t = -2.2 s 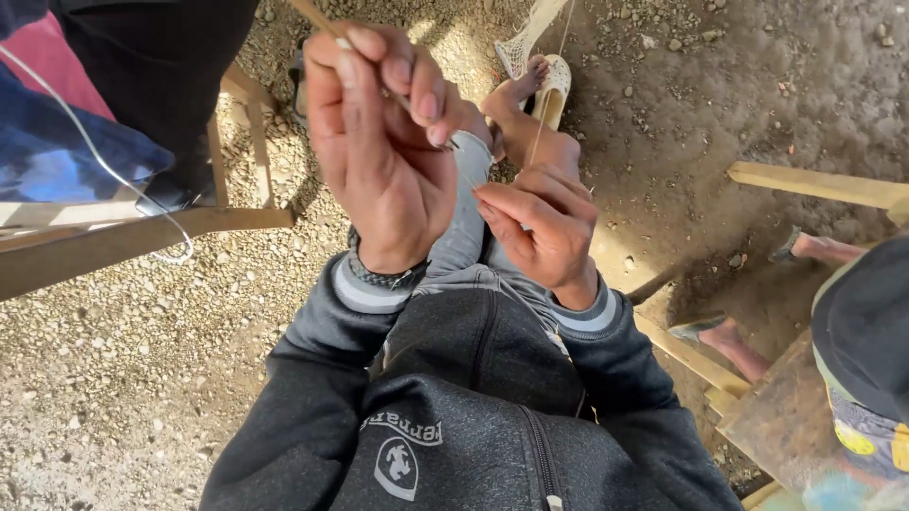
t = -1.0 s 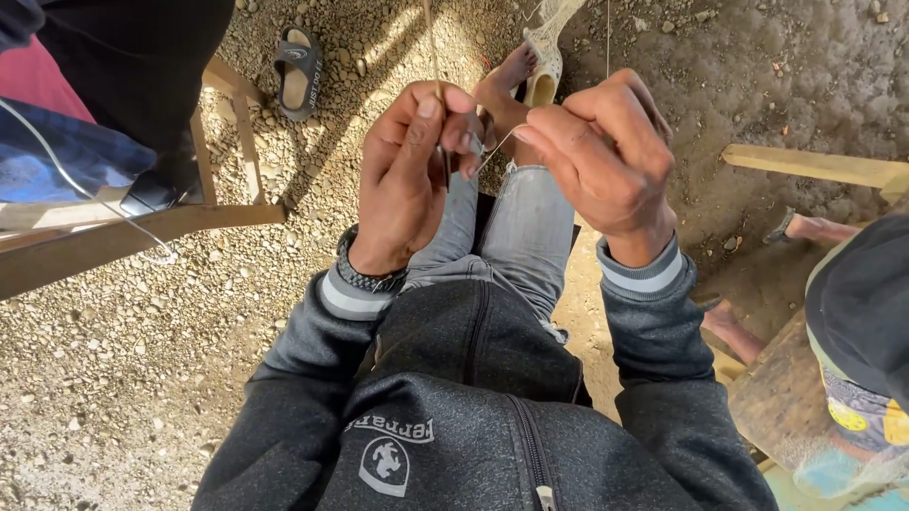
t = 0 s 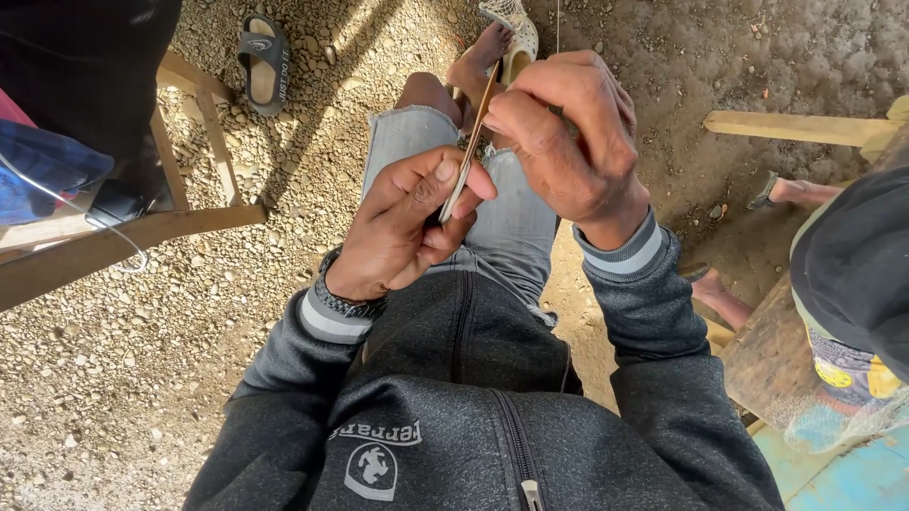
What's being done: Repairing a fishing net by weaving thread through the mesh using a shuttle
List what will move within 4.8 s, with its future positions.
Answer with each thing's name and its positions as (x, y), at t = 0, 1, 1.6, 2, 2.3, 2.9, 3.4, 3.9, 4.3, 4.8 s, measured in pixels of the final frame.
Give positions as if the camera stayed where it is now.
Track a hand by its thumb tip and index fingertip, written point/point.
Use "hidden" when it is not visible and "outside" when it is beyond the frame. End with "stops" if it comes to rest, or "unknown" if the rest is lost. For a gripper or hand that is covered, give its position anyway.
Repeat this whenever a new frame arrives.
wooden netting shuttle with thread: (470, 142) (548, 279) (628, 363) (569, 332) (561, 338) (599, 339) (619, 159) hidden hidden hidden
beige fishing net: (503, 11) (503, 11) (608, 33) (524, 32) (432, 27) (421, 48) (405, 63) (418, 37) (373, 52) (360, 70)
small blue-grey cutter: hidden hidden hidden (441, 17) (359, 32) (384, 71) (376, 107) (379, 57) (341, 93) (345, 114)
left hand: (452, 166)/(492, 189) (526, 278)/(518, 272) outside/(569, 18) (497, 26)/(525, 19) (403, 3)/(437, 45) (447, 59)/(463, 99) (448, 116)/(442, 113) (446, 61)/(439, 104) (408, 102)/(410, 106) (365, 143)/(390, 152)
right hand: (497, 97)/(492, 103) (534, 291)/(521, 263) (643, 377)/(625, 362) (575, 336)/(552, 328) (565, 344)/(535, 341) (602, 346)/(579, 339) (597, 174)/(616, 142) outside/(656, 9) (594, 183)/(580, 180) (477, 218)/(445, 204)

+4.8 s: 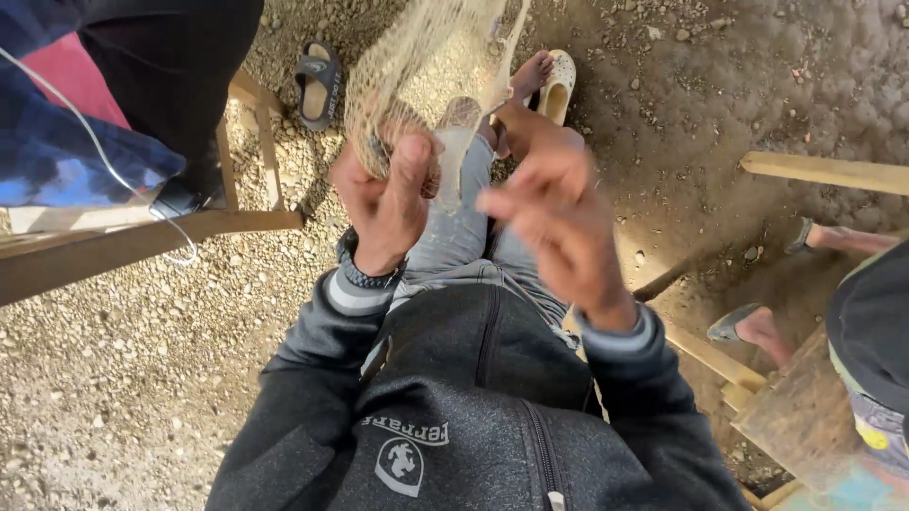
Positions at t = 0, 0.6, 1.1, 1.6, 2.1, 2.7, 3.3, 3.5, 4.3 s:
wooden netting shuttle with thread: hidden (499, 154) (544, 202) (590, 251) (638, 303) (500, 102) (471, 144) (471, 144) (831, 331)
beige fishing net: (423, 82) (439, 88) (450, 78) (476, 95) (482, 94) (416, 67) (419, 73) (419, 75) (436, 90)
small blue-grey cutter: (401, 124) (402, 145) (413, 143) (435, 161) (436, 149) (370, 139) (371, 142) (369, 143) (394, 155)
left hand: (416, 149)/(437, 160) (428, 134)/(444, 152) (450, 136)/(456, 143) (470, 187)/(471, 182) (495, 169)/(494, 159) (405, 136)/(416, 132) (403, 145)/(419, 137) (402, 148)/(419, 138) (436, 143)/(450, 147)
right hand: (512, 223)/(484, 208) (486, 155)/(489, 146) (475, 161)/(468, 118) (632, 278)/(628, 241) (638, 280)/(628, 279) (486, 112)/(470, 96) (457, 151)/(443, 135) (454, 155)/(442, 142) (902, 404)/(851, 372)

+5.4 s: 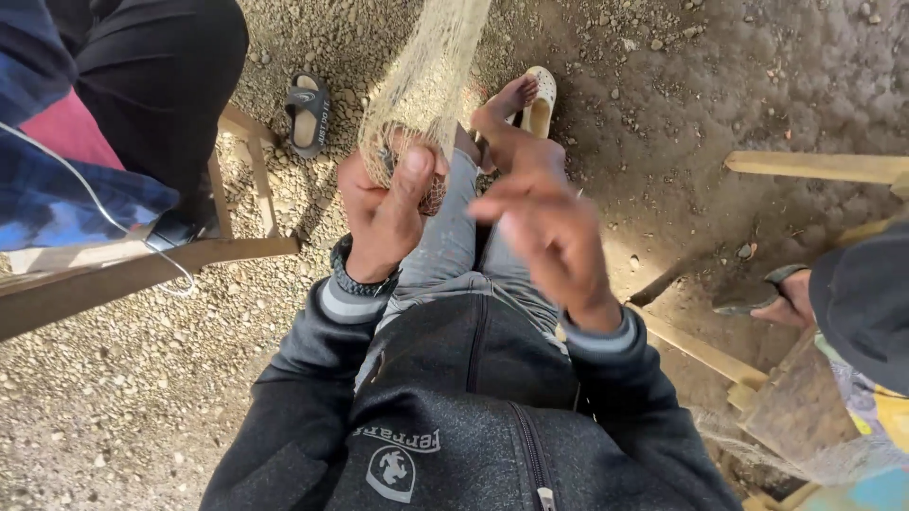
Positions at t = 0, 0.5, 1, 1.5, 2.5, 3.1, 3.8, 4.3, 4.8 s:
wooden netting shuttle with thread: hidden (481, 173) (584, 258) (509, 234) hidden (465, 301) (496, 158) (495, 153) (557, 291)
beige fishing net: (423, 88) (438, 90) (405, 72) (405, 82) (436, 115) (468, 107) (465, 105) (461, 107) (469, 94)
small blue-grey cutter: (388, 162) (399, 156) (380, 143) (378, 147) (396, 174) (407, 177) (421, 180) (417, 180) (426, 180)
left hand: (426, 144)/(449, 165) (438, 142)/(453, 159) (406, 114)/(435, 151) (357, 169)/(406, 122) (437, 166)/(445, 165) (479, 185)/(476, 175) (465, 185)/(464, 183) (463, 186)/(464, 180) (479, 167)/(482, 174)
right hand: (502, 235)/(468, 207) (483, 178)/(474, 152) (608, 275)/(572, 237) (476, 237)/(466, 214) (519, 270)/(505, 251) (480, 286)/(475, 250) (508, 159)/(508, 137) (505, 162)/(509, 142) (603, 315)/(566, 282)

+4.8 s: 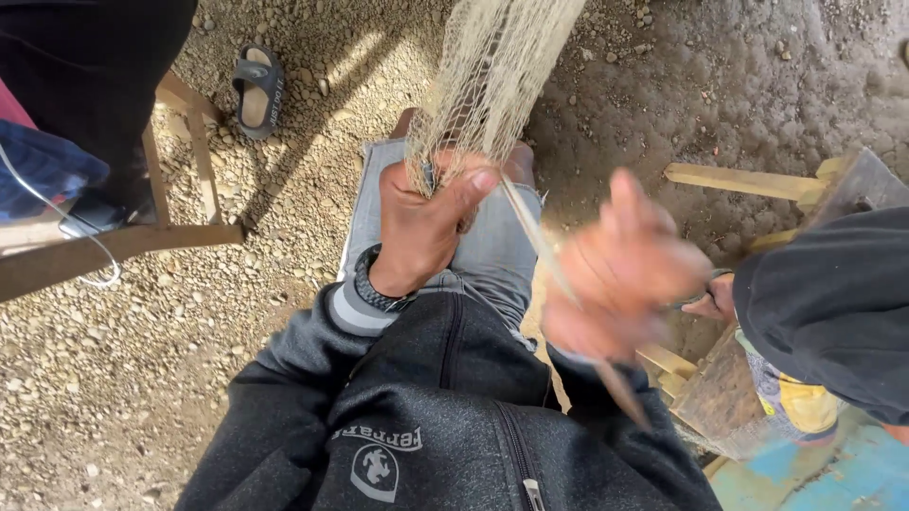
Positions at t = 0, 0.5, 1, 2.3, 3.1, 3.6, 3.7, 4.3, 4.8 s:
wooden netting shuttle with thread: (571, 295) hidden hidden (786, 258) (575, 207) (582, 105) (552, 104) (488, 146) (657, 66)
beige fishing net: (480, 88) (482, 103) (464, 104) (449, 97) (437, 93) (462, 80) (463, 97) (450, 99) (419, 83)
small blue-grey cutter: (428, 175) (434, 167) (412, 152) (401, 161) (405, 106) (420, 129) (424, 126) (414, 131) (391, 146)
left hand: (484, 165)/(486, 172) (497, 179)/(498, 166) (448, 149)/(459, 150) (468, 180)/(463, 161) (452, 143)/(448, 121) (467, 131)/(474, 151) (459, 132)/(471, 140) (444, 137)/(454, 157) (433, 139)/(439, 162)
right hand: (615, 319)/(582, 287) (548, 269)/(534, 246) (572, 177)/(544, 136) (875, 289)/(828, 277) (563, 211)/(549, 197) (573, 106)/(543, 85) (554, 105)/(532, 76) (492, 149)/(492, 135) (711, 42)/(681, 28)

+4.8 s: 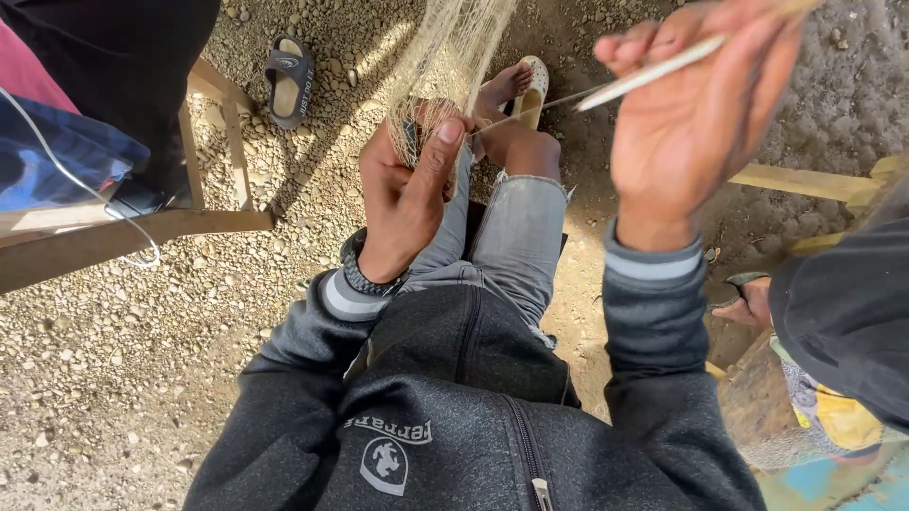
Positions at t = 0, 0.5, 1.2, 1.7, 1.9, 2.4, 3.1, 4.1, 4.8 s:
wooden netting shuttle with thread: (689, 57) hidden hidden (558, 107) (557, 102) (546, 107) hidden (620, 35) (617, 112)
beige fishing net: (440, 74) (456, 68) (453, 71) (473, 84) (468, 76) (472, 76) (464, 72) (475, 62) (471, 76)
small blue-grey cutter: (411, 138) (414, 134) (417, 128) (435, 133) (427, 125) (434, 121) (426, 114) (444, 102) (429, 133)
left hand: (453, 131)/(459, 154) (465, 133)/(464, 133) (462, 124)/(465, 139) (486, 133)/(468, 165) (479, 130)/(469, 152) (483, 118)/(485, 124) (473, 113)/(478, 116) (491, 102)/(492, 114) (487, 141)/(463, 157)
right hand: (749, 30)/(716, 16) (843, 66)/(806, 54) (704, 330)/(679, 305) (498, 113)/(493, 116) (498, 121)/(496, 131) (495, 127)/(497, 137) (497, 184)/(503, 151) (613, 10)/(575, 25) (572, 83)/(569, 86)

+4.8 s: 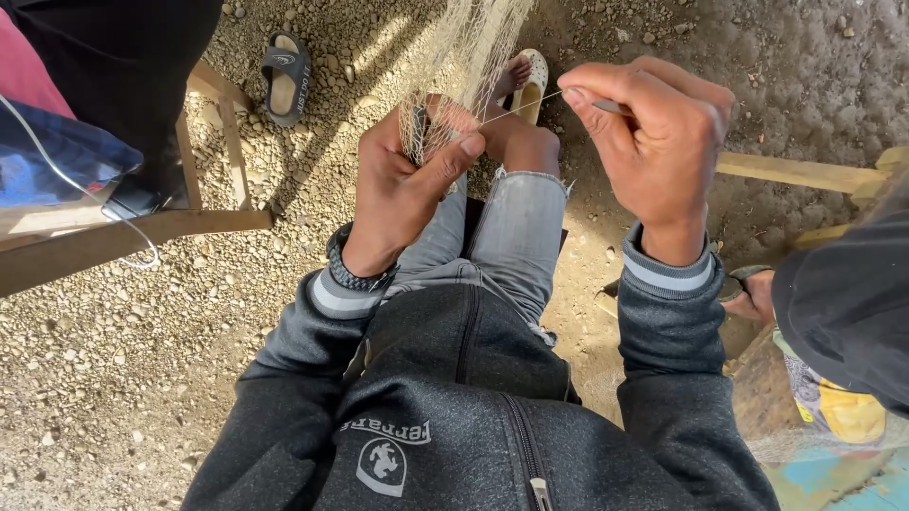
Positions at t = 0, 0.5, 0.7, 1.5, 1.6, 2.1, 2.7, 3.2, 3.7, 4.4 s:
wooden netting shuttle with thread: (614, 106) (569, 122) hidden hidden hidden hidden (480, 162) hidden hidden hidden
beige fishing net: (462, 71) (458, 64) (461, 61) (457, 88) (467, 89) (437, 87) (429, 85) (449, 73) (472, 86) (472, 90)
small blue-grey cutter: (419, 131) (419, 113) (420, 113) (399, 161) (401, 173) (380, 162) (383, 148) (401, 151) (420, 149) (414, 156)
left hand: (479, 139)/(455, 155) (477, 124)/(468, 143) (479, 125)/(489, 130) (463, 177)/(462, 165) (466, 196)/(464, 184) (420, 154)/(433, 159) (412, 135)/(423, 151) (446, 149)/(454, 155) (462, 163)/(454, 160) (485, 164)/(486, 148)
right hand: (566, 76)/(563, 79) (567, 74)/(531, 82) (562, 88)/(546, 116) (614, 273)/(544, 248) (618, 287)/(539, 270) (544, 178)/(525, 169) (484, 158)/(472, 153) (449, 158)/(444, 152) (591, 244)/(581, 193) (582, 191)/(574, 193)

